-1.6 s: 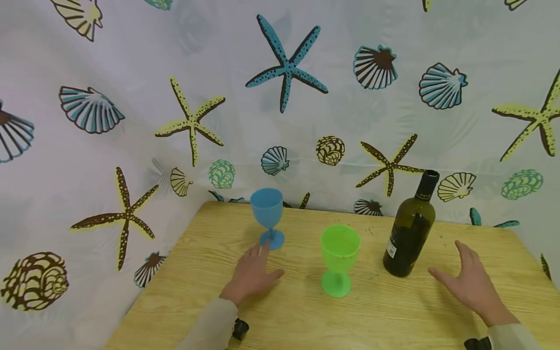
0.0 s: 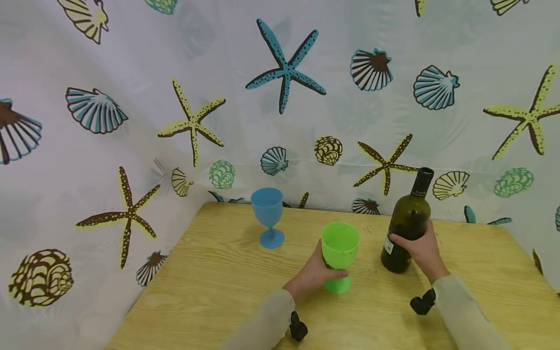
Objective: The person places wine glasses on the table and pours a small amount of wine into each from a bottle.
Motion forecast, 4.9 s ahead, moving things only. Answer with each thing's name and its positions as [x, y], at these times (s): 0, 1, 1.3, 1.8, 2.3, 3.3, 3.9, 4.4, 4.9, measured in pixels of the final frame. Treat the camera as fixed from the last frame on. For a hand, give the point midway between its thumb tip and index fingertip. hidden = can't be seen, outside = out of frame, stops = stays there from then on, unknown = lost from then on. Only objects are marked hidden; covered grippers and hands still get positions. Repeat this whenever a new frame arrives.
dark green wine bottle: [408, 226] [407, 227] [409, 232] [419, 240] [424, 248] [424, 256] [431, 260] [433, 258] [436, 255]
right hand: [378, 217] [374, 220] [376, 225] [385, 235] [389, 241] [393, 251] [397, 251] [399, 250] [401, 247]

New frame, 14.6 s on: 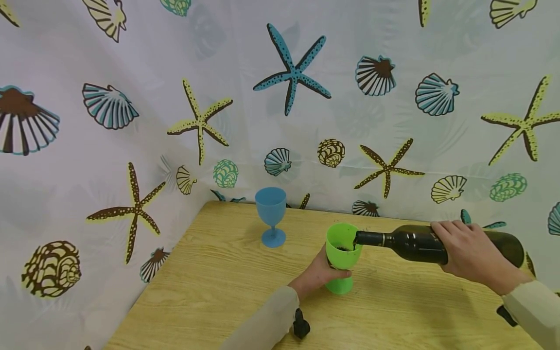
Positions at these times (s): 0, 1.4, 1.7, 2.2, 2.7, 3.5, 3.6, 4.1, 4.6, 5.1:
dark green wine bottle: [440, 244] [439, 245] [440, 244] [440, 245] [439, 244] [439, 246] [439, 245] [440, 245] [436, 252] [433, 256]
right hand: [404, 239] [404, 239] [404, 239] [404, 238] [404, 239] [404, 240] [404, 239] [404, 239] [401, 245] [398, 249]

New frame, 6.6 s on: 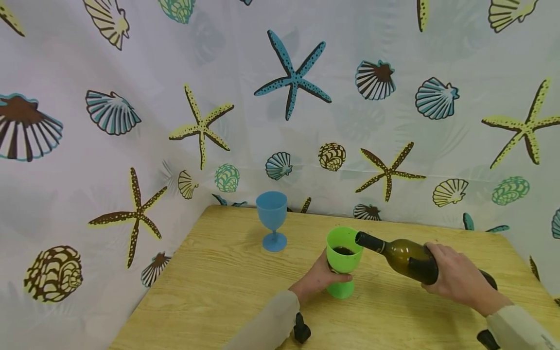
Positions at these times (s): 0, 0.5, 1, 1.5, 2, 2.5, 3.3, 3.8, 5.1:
green plastic goblet: [344, 261] [344, 261] [343, 261] [343, 261] [344, 259] [341, 246] [338, 226] stops
dark green wine bottle: [426, 264] [419, 265] [412, 264] [408, 265] [412, 254] [421, 253] [429, 257] stops
left hand: [328, 252] [328, 252] [328, 252] [328, 253] [327, 249] [323, 238] [319, 221] [316, 221] [250, 230]
right hand: [393, 257] [389, 256] [381, 256] [379, 257] [380, 247] [388, 244] [394, 246] stops

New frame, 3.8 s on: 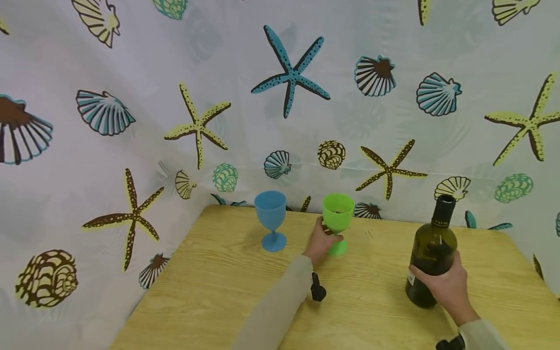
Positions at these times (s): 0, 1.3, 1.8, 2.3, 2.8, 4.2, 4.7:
blue plastic goblet: [271, 220] [271, 220] [271, 220] [272, 220] [272, 222] [296, 240] [306, 245]
left hand: [316, 220] [249, 230] [250, 218] [258, 214] [258, 214] [280, 228] [291, 234]

